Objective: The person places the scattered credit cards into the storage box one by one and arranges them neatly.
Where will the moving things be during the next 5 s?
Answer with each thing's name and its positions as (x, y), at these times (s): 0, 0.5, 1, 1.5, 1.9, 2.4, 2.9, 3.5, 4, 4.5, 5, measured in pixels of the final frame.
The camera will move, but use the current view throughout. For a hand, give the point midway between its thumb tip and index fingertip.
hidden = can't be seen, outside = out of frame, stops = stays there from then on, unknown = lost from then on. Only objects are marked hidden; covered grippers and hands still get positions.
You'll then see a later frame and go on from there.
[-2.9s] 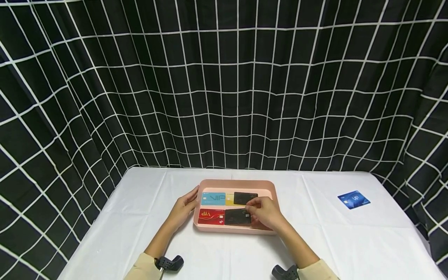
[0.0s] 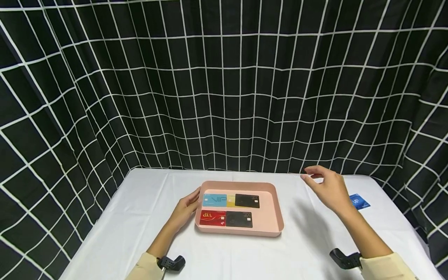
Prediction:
dark blue VIP card: (358, 202) (358, 202) (358, 202) (353, 200) (353, 202) (357, 204) (363, 207) (343, 200) (325, 198) (306, 195) (287, 194)
right hand: (307, 169) (339, 175) (353, 189) (355, 197) (356, 198) (360, 196) (368, 192) (348, 186) (330, 184) (311, 181) (295, 183)

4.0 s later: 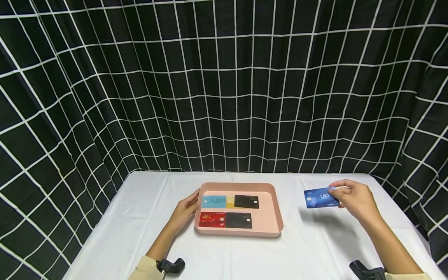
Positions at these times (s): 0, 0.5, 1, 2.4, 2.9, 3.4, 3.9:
dark blue VIP card: (322, 198) (302, 194) (283, 194) (257, 206) (254, 208) (254, 210) (253, 213)
right hand: (329, 183) (310, 181) (293, 183) (270, 192) (268, 196) (267, 198) (266, 201)

